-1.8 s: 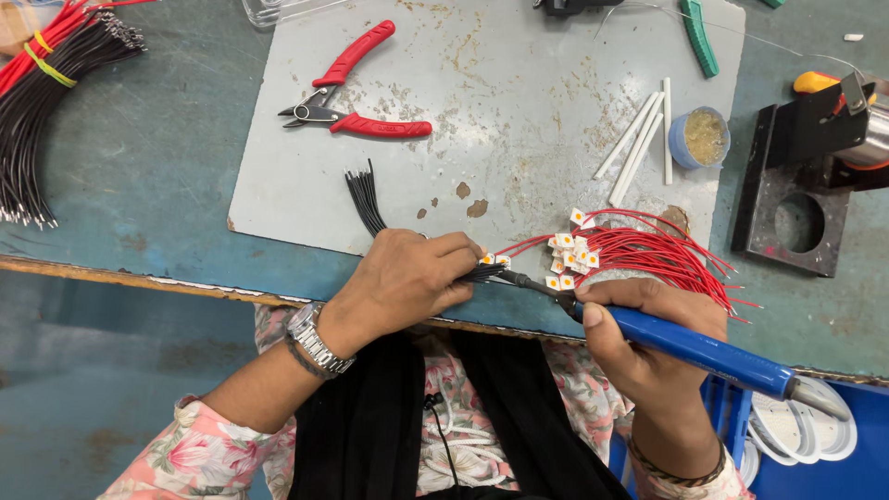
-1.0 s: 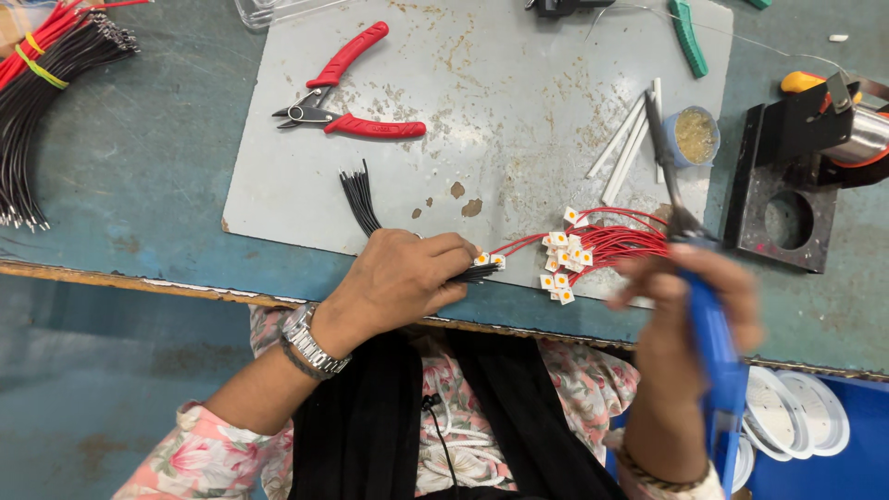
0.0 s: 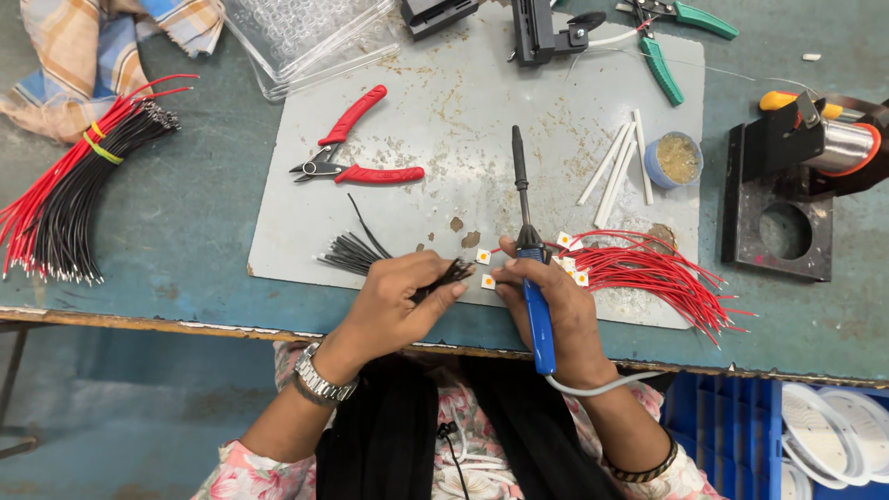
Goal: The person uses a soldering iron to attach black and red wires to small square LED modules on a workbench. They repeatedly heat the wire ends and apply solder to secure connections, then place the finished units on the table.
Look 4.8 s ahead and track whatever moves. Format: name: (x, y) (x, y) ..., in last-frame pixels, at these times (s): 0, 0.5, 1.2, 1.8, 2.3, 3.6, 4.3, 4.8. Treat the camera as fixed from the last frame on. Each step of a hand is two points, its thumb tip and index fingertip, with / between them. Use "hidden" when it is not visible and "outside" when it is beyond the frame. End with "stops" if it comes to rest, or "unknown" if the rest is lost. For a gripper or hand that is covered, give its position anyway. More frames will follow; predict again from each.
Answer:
blue soldering iron: (532, 271) (529, 266) (526, 272) (529, 278) (718, 338) (617, 349) stops
left hand: (465, 289)/(457, 274) (463, 299)/(459, 280) (458, 313)/(455, 294) (460, 323)/(459, 297) (466, 326)/(468, 296) (463, 318)/(464, 294) (457, 323)/(451, 303) (453, 329)/(453, 308)
right hand: (500, 288)/(515, 263) (498, 287)/(513, 261) (495, 290)/(510, 266) (499, 296)/(513, 271) (719, 369)/(738, 309) (560, 331)/(567, 322) (575, 327)/(580, 315) (566, 333)/(575, 322)

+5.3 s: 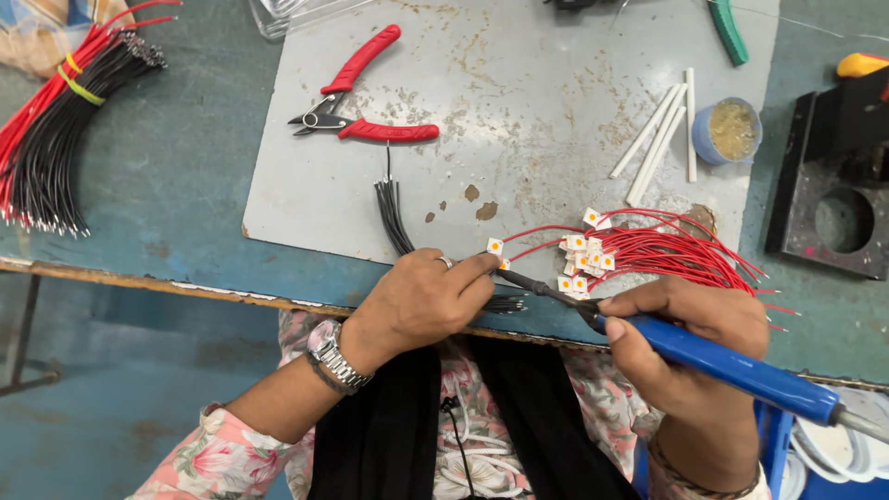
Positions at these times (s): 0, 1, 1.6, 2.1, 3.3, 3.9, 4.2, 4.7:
blue soldering iron: (660, 339) (687, 333) (695, 332) (730, 331) (731, 10) (653, 43) (658, 95) outside
left hand: (475, 287)/(471, 288) (485, 298)/(480, 293) (485, 300)/(482, 294) (488, 301)/(484, 293) (477, 315)/(476, 285) (484, 314)/(480, 284) stops
right hand: (610, 317)/(616, 300) (633, 321)/(641, 302) (642, 319)/(648, 299) (686, 316)/(698, 297) (707, 26)/outside (639, 69)/(640, 28) (642, 113)/(641, 76) (888, 193)/(880, 173)

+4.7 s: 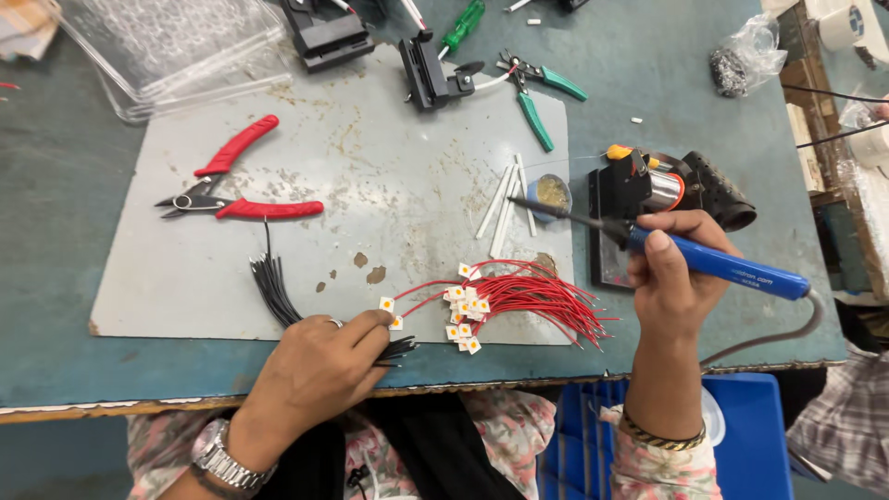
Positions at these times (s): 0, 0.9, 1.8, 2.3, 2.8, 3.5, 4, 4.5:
blue soldering iron: (667, 246) (603, 223) (645, 306) (562, 332) (543, 330) (539, 331) (569, 377) (498, 443)
small bunch of black wires: (294, 324) (300, 328) (308, 312) (297, 308) (290, 307) (280, 311) (276, 312) (252, 312)
square LED module with red wire: (396, 322) (400, 324) (409, 316) (403, 315) (397, 316) (389, 318) (387, 320) (365, 321)
left hand: (383, 371)/(376, 342) (389, 374)/(379, 347) (398, 359)/(388, 331) (394, 347)/(384, 326) (388, 345)/(383, 321) (378, 352)/(371, 328) (372, 355)/(364, 334) (347, 362)/(344, 334)
right hand: (654, 232)/(647, 219) (574, 209)/(573, 213) (640, 297)/(624, 294) (535, 319)/(531, 308) (509, 319)/(504, 310) (508, 320)/(503, 311) (554, 413)/(570, 378) (480, 460)/(495, 440)

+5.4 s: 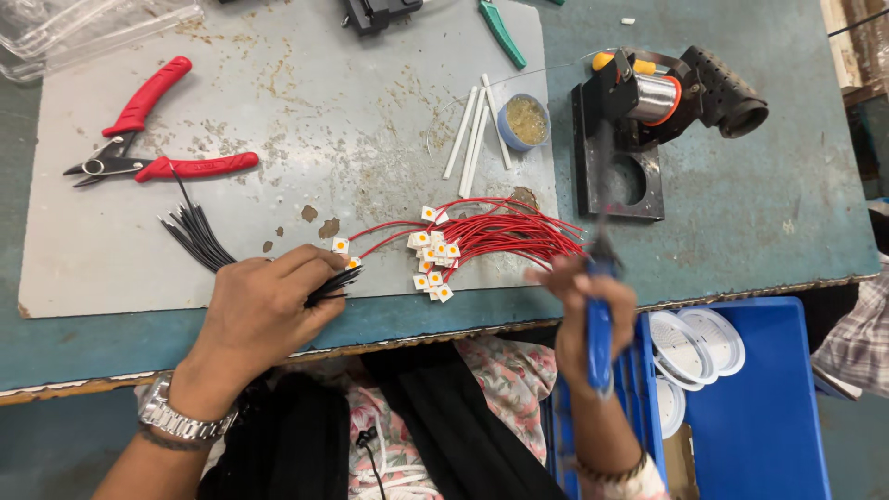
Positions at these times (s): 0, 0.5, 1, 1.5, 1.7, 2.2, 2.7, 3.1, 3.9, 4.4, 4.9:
blue soldering iron: (600, 285) (614, 242) (553, 300) (514, 276) (506, 261) (511, 220) (501, 207) (513, 209) (615, 284) (491, 179) (478, 110)
small bunch of black wires: (231, 267) (240, 270) (249, 274) (252, 271) (253, 270) (257, 269) (259, 269) (260, 269) (233, 265) (245, 264) (298, 222)
square LED module with red wire: (340, 246) (340, 246) (340, 246) (340, 246) (340, 246) (340, 246) (340, 246) (340, 246) (324, 237) (324, 230) hidden
square LED module with red wire: (353, 262) (358, 266) (366, 269) (368, 267) (368, 267) (370, 267) (371, 265) (372, 266) (346, 245) (350, 232) hidden
left hand: (340, 299)/(336, 272) (347, 309)/(342, 277) (355, 302)/(351, 280) (362, 306)/(357, 273) (363, 305)/(356, 274) (365, 306)/(357, 274) (366, 303)/(359, 274) (367, 302)/(358, 274) (318, 255)/(305, 248) (337, 260)/(323, 247) (383, 214)/(363, 194)
right hand: (572, 295)/(586, 283) (604, 267)/(622, 215) (523, 290)/(526, 281) (465, 269)/(470, 258) (456, 256)/(464, 250) (463, 221)/(469, 219) (459, 211)/(462, 208) (473, 209)/(475, 206) (638, 315)/(626, 283) (446, 209)/(469, 166) (456, 125)/(450, 83)

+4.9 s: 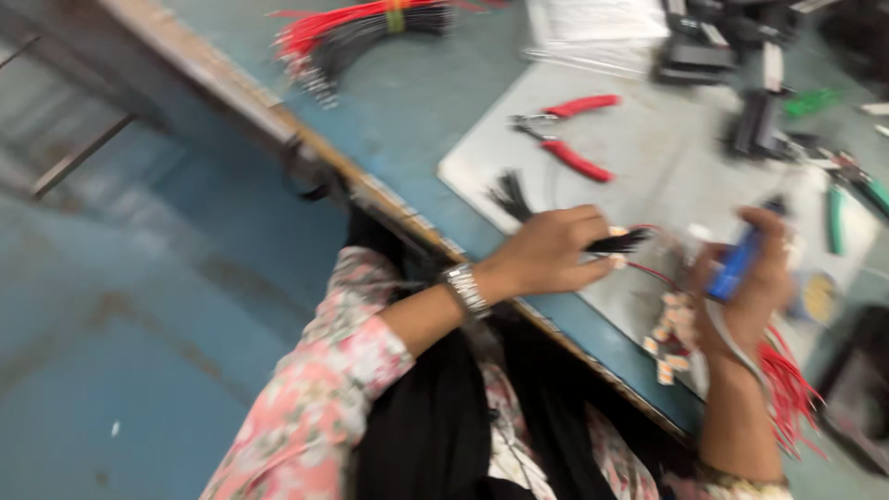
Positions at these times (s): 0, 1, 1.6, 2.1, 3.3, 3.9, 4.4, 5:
blue soldering iron: (747, 250) (839, 319) (669, 282) (643, 299) (788, 439) (734, 433) (729, 419) (748, 421)
small bunch of black wires: (545, 226) (579, 186) (512, 230) (496, 237) (512, 235) stops
square LED module with red wire: hidden hidden (602, 291) (589, 300) (582, 308) (585, 310) stops
left hand: (612, 267)/(606, 242) (652, 196)/(646, 186) (570, 273)/(575, 250) (547, 290)/(540, 278) (549, 314)/(564, 298) (555, 316)/(562, 303) (559, 318)/(568, 304) (560, 315)/(571, 305)
right hand: (713, 248)/(742, 216) (748, 287)/(825, 275) (620, 300)/(655, 281) (600, 309)/(632, 294) (766, 448)/(813, 421) (701, 400)/(703, 387) (691, 382)/(695, 370) (707, 385)/(709, 375)

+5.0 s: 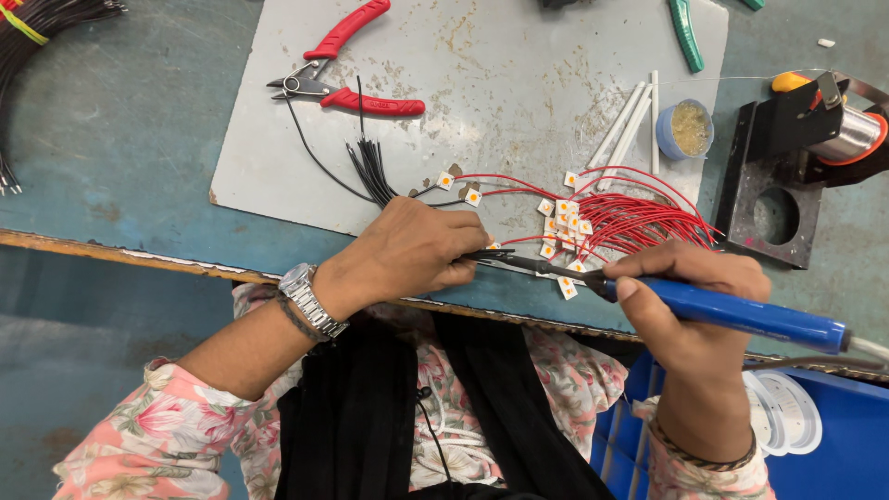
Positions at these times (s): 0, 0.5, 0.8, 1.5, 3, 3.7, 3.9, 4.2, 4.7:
blue soldering iron: (667, 296) (652, 292) (667, 295) (709, 314) (576, 255) (551, 258) (553, 259) (547, 255) (527, 257)
small bunch of black wires: (392, 203) (391, 203) (392, 203) (391, 204) (399, 210) (396, 213) (391, 212) (388, 210) (385, 221)
square LED module with red wire: (495, 246) (494, 245) (495, 247) (492, 248) (464, 172) stops
left hand: (470, 261)/(477, 247) (471, 262)/(476, 248) (471, 263)/(476, 247) (468, 267)/(473, 248) (456, 264)/(464, 242) (453, 266)/(466, 240) (455, 259)/(465, 234) (452, 263)/(453, 245) (448, 288)/(447, 266)
right hand: (620, 279)/(620, 264) (608, 278)/(607, 259) (624, 280)/(621, 265) (667, 297)/(665, 292) (520, 275)/(563, 259) (505, 275)/(537, 259) (507, 272)/(540, 258) (503, 269)/(535, 255) (493, 267)/(515, 261)

